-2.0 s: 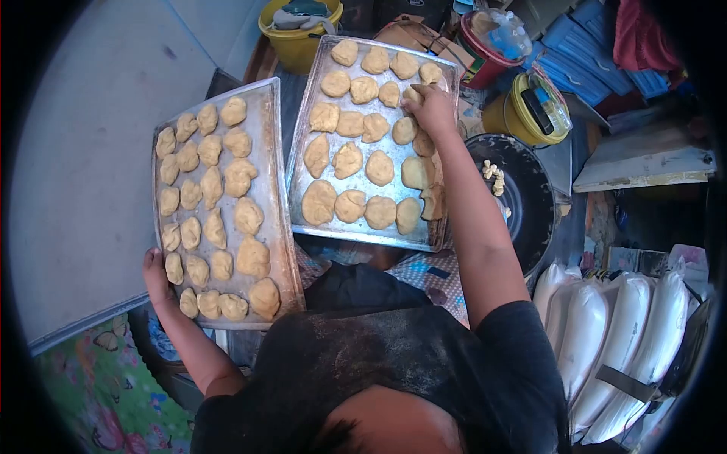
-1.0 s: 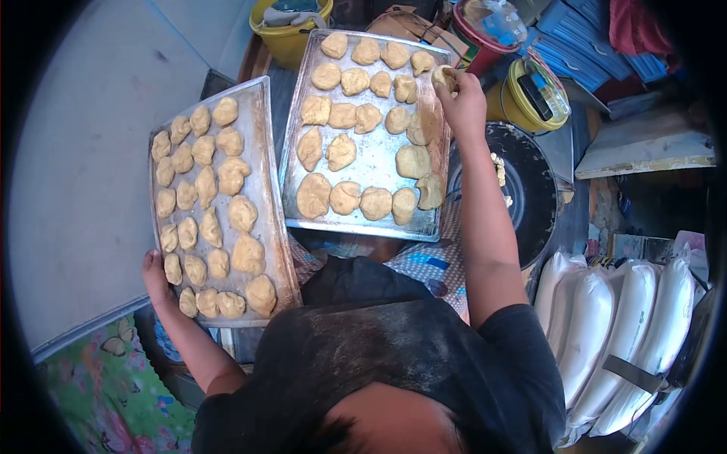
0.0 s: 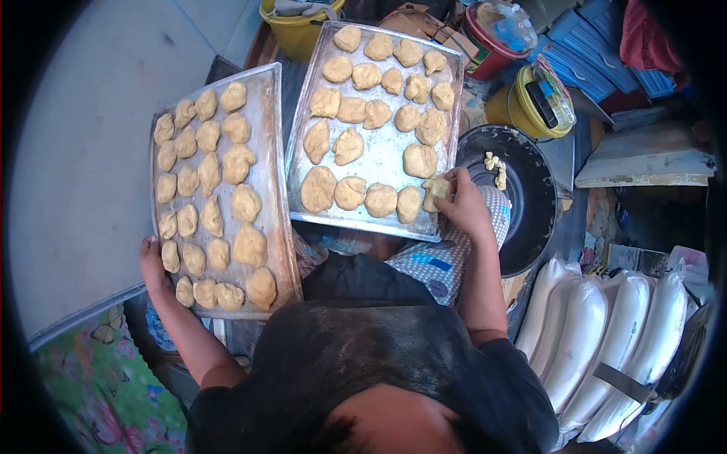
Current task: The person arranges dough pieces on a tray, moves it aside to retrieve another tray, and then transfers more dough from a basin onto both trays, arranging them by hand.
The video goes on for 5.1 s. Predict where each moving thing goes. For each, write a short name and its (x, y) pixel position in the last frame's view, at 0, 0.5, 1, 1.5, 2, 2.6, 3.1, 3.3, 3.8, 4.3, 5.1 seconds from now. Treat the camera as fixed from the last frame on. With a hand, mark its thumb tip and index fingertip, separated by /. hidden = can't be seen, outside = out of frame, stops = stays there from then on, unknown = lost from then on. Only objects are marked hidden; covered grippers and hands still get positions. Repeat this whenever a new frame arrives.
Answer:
rough squarish dough piece: (436, 192) (388, 155) stops
oval dough piece: (409, 203) (409, 203) (409, 203) (409, 203) (409, 203) (409, 203) (448, 120) (423, 91) (455, 178) (443, 91) (416, 85)
creased dough piece: (417, 89) (417, 89) (417, 89) (417, 89) (417, 89) (417, 89) (417, 89) (413, 86) (427, 185) (412, 201) (412, 201)
right hand: (438, 199)/(449, 177) (400, 148)/(405, 137) (375, 168)/(374, 145) (405, 210)/(407, 184) (407, 96)/(429, 72) (423, 104)/(433, 92) (442, 122)/(444, 100) (417, 81)/(429, 73) (435, 182)/(443, 169) (447, 85)/(448, 70) (419, 77)/(420, 62)

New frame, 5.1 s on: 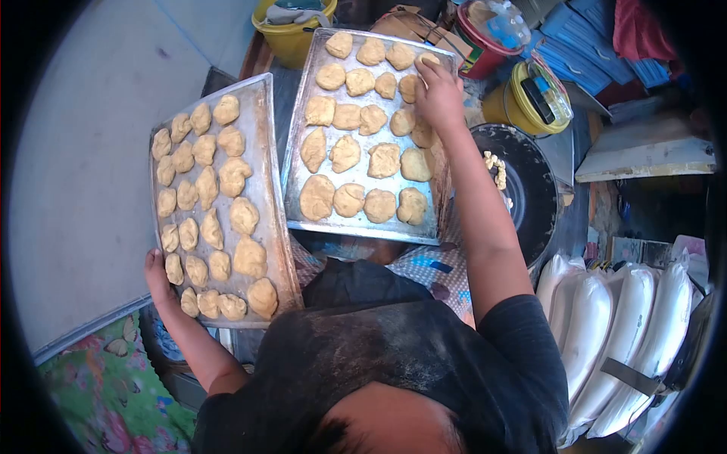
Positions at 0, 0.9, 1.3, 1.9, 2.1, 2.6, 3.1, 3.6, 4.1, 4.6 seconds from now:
smooth round dough piece: (437, 98) (437, 98) (437, 98) (437, 98) (437, 98) (435, 95) (358, 132) (447, 101) (452, 102) (347, 150)
lumpy dough piece: (345, 153) (345, 153) (345, 153) (345, 153) (345, 153) (345, 153) (345, 153) (428, 91) (435, 93) (435, 93)
right hand: (412, 80)/(412, 65) (423, 99)/(438, 80) (394, 141)/(403, 108) (332, 152)/(320, 134) (315, 158)/(299, 147) (434, 94)/(443, 81) (354, 135)/(356, 117) (429, 87)/(436, 78) (442, 74)/(447, 70) (344, 153)/(343, 142)

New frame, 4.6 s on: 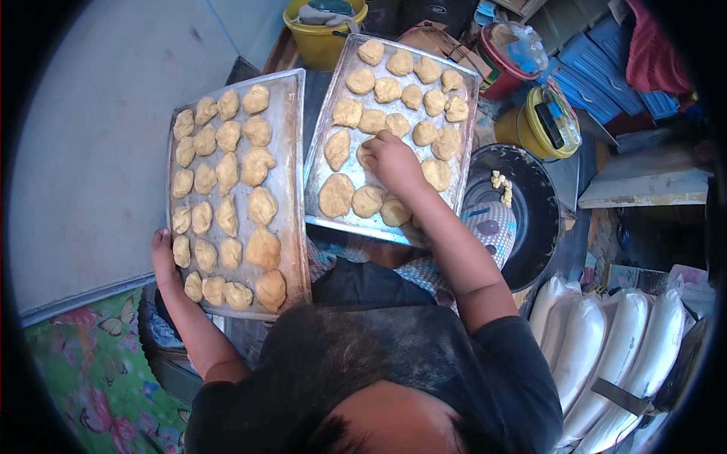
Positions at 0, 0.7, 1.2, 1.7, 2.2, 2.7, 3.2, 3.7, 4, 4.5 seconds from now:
right hand: (367, 156)/(367, 146) (393, 102)/(395, 83) (434, 103)/(439, 94) (446, 94)/(453, 85) (374, 165)/(369, 139) (369, 165)/(368, 145) (353, 187)/(366, 146) (376, 179)/(405, 146) (372, 179)/(398, 142) (439, 152)/(452, 134)

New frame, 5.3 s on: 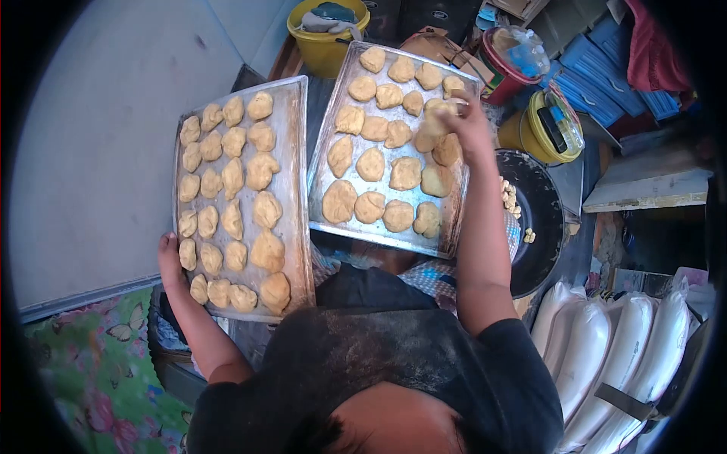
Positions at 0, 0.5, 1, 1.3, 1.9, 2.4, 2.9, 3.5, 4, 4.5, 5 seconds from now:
smooth round dough piece: (370, 165) (370, 163) (410, 148) (378, 165) (389, 144) (398, 127) (418, 111) (411, 103) (408, 100) (415, 102) hidden
lumpy dough piece: (441, 118) (363, 178) (367, 175) (366, 174) (425, 138) (460, 119) stops
small dough piece: (412, 102) (412, 102) (412, 102) (412, 102) (412, 102) (383, 129) (370, 164) stops
right hand: (436, 109)/(445, 94) (374, 158)/(381, 149) (411, 120)/(403, 119) (372, 171)/(378, 153) (429, 97)/(439, 89) (381, 133)/(394, 116) (413, 93)/(418, 88) (416, 110)/(421, 89) (398, 109)/(403, 84) (363, 98)/(361, 79) (395, 94)/(392, 71)

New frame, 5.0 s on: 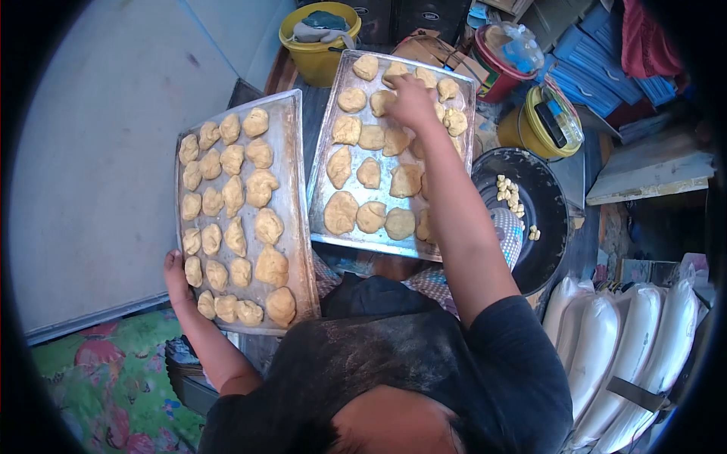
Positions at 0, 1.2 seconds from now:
right hand: (390, 101)/(385, 78) (424, 119)/(421, 104)

